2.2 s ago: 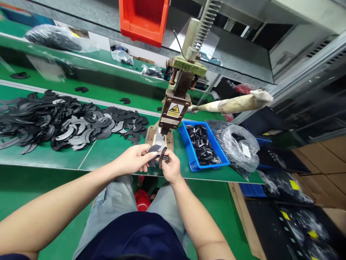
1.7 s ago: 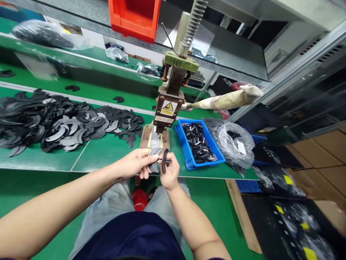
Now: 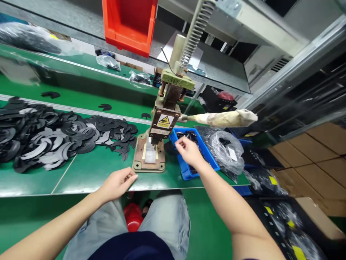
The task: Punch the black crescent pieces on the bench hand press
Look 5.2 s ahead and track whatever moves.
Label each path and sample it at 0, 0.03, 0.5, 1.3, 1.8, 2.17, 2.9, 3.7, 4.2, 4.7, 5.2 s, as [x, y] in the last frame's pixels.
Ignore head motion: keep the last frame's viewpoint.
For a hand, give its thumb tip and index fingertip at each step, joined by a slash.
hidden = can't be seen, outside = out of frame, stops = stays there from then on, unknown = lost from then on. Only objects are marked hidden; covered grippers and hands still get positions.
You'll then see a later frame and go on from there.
cloth-wrapped press lever: [221, 119] [221, 119] [221, 119] [221, 119] [221, 119] [221, 119] [221, 119] [221, 123] [192, 155] [192, 152] [188, 152]
black crescent piece with clip: [180, 135] [180, 135] hidden hidden [183, 127] [183, 127] [183, 127] [183, 127] hidden hidden hidden
small black plastic clip: hidden hidden hidden [188, 150] [179, 163] [154, 191] [154, 196] [150, 147] [152, 147] hidden hidden
left hand: [139, 177]/[135, 181] [138, 177]/[134, 182] [137, 180]/[133, 185] [140, 184]/[135, 185] [143, 182]/[143, 178] [150, 194]/[157, 188] [152, 198]/[148, 201] [147, 149]/[148, 148] [149, 150]/[150, 150] [148, 148]/[148, 149] [137, 141]/[137, 138]
right hand: [177, 144]/[176, 145] [180, 138]/[178, 139] [187, 124]/[187, 122] [185, 151]/[188, 148] [182, 166]/[180, 171] [162, 192]/[161, 202] [155, 195]/[158, 202] [216, 123]/[209, 117] [182, 170]/[185, 170] [189, 175]/[189, 178] [179, 177]/[183, 181]

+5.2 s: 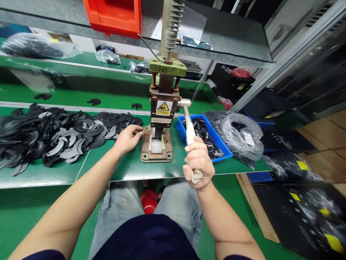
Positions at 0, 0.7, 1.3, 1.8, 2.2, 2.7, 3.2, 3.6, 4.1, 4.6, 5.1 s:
black crescent piece: hidden [129, 145] [122, 153] [124, 151] [146, 138] [152, 138] stops
black crescent piece: hidden hidden hidden hidden hidden hidden hidden [87, 141] [109, 145] [116, 148] [141, 141]
left hand: [141, 133]/[142, 130] [127, 148]/[129, 146] [122, 153]/[122, 149] [125, 153]/[122, 154] [150, 138]/[144, 140] [159, 138]/[153, 138] [155, 139]/[153, 141] [96, 141]/[91, 138] [105, 149]/[108, 145] [120, 149]/[113, 142] [145, 143]/[142, 142]

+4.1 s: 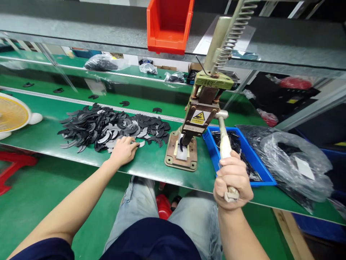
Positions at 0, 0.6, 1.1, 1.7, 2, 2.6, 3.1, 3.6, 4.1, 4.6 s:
cloth-wrapped press lever: [226, 149] [226, 150] [227, 152] [227, 153] [227, 153] [227, 152] [227, 150] [280, 119] [282, 115] [282, 115]
black crescent piece: [181, 144] [181, 144] [181, 144] [181, 144] [181, 144] [181, 144] [181, 144] [181, 144] [181, 162] [180, 168]
black crescent piece: [140, 144] [145, 148] [168, 146] [170, 137] [173, 141] [176, 141] [176, 141] [175, 148] [171, 157] [174, 163]
left hand: [136, 147]/[139, 144] [149, 150]/[144, 143] [171, 148]/[168, 148] [175, 139]/[171, 142] [179, 143]/[175, 144] [179, 143]/[177, 146] [182, 144]/[175, 146] [182, 144]/[176, 147] [177, 162]/[168, 166] [180, 166]/[171, 170]
right hand: [216, 176]/[220, 182] [217, 177]/[220, 183] [218, 179]/[220, 184] [218, 179]/[220, 183] [218, 180]/[220, 184] [218, 180]/[220, 184] [219, 180]/[220, 185] [294, 135]/[304, 103] [179, 167]/[180, 162] [181, 171]/[181, 167]

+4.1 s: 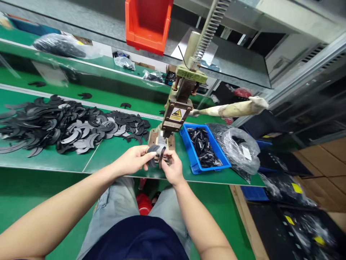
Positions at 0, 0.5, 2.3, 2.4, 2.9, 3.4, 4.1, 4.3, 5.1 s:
small black plastic clip: hidden hidden hidden hidden hidden [210, 144] [177, 168] [170, 167] [163, 166]
left hand: [158, 154]/[150, 160] [162, 157]/[153, 163] [155, 175]/[151, 178] [155, 175]/[151, 178] [156, 178]/[152, 178] [156, 178]/[152, 178] [174, 171]/[178, 167] [166, 171]/[167, 167] [157, 169]/[159, 169]
right hand: [160, 160]/[161, 155] [162, 162]/[162, 160] [193, 118]/[197, 115] [196, 125]/[199, 123] [197, 150]/[199, 146] [213, 143]/[209, 141] [185, 161]/[175, 156] [175, 170]/[172, 165] [176, 170]/[174, 166]

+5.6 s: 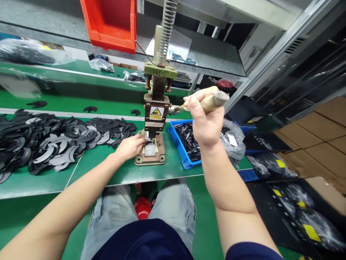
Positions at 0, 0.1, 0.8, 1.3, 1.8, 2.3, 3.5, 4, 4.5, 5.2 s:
cloth-wrapped press lever: [200, 105] [199, 113] [180, 136] stops
black crescent piece: hidden hidden hidden [127, 134] [136, 140] [146, 142] [146, 140] stops
left hand: [143, 143]/[147, 143] [144, 144]/[149, 143] [120, 141]/[120, 138] [128, 136]/[126, 133] [140, 140]/[134, 142] [150, 140]/[147, 141] [147, 136]/[147, 139] [149, 137]/[147, 142] [145, 138]/[145, 145] [120, 141]/[122, 140]
right hand: [197, 98]/[189, 95] [192, 109]/[191, 116] [174, 153]/[176, 156] stops

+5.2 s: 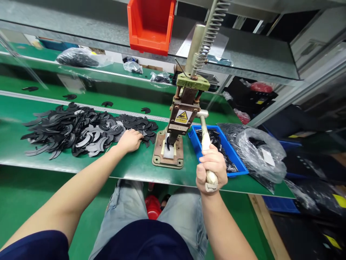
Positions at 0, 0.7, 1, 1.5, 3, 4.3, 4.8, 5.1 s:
cloth-wrapped press lever: [207, 146] [206, 147] [206, 146] [205, 146] [224, 138] [242, 110] stops
black crescent piece: [168, 143] [168, 143] [168, 143] [168, 143] [168, 143] [173, 169] [166, 168] [167, 173]
black crescent piece: [144, 138] [152, 146] [149, 144] [160, 141] [162, 145] [164, 170] [163, 163] [162, 171]
left hand: [141, 140]/[143, 139] [151, 149]/[155, 147] [152, 145]/[150, 145] [165, 143]/[160, 144] [168, 142]/[162, 144] [173, 168]/[162, 172] [165, 165]/[158, 164] [167, 167]/[157, 168]
right hand: [199, 164]/[201, 167] [200, 164]/[201, 167] [200, 164]/[201, 167] [200, 164]/[201, 167] [218, 146]/[227, 134] [168, 170]/[169, 170] [169, 173]/[167, 171] [169, 177]/[167, 173]

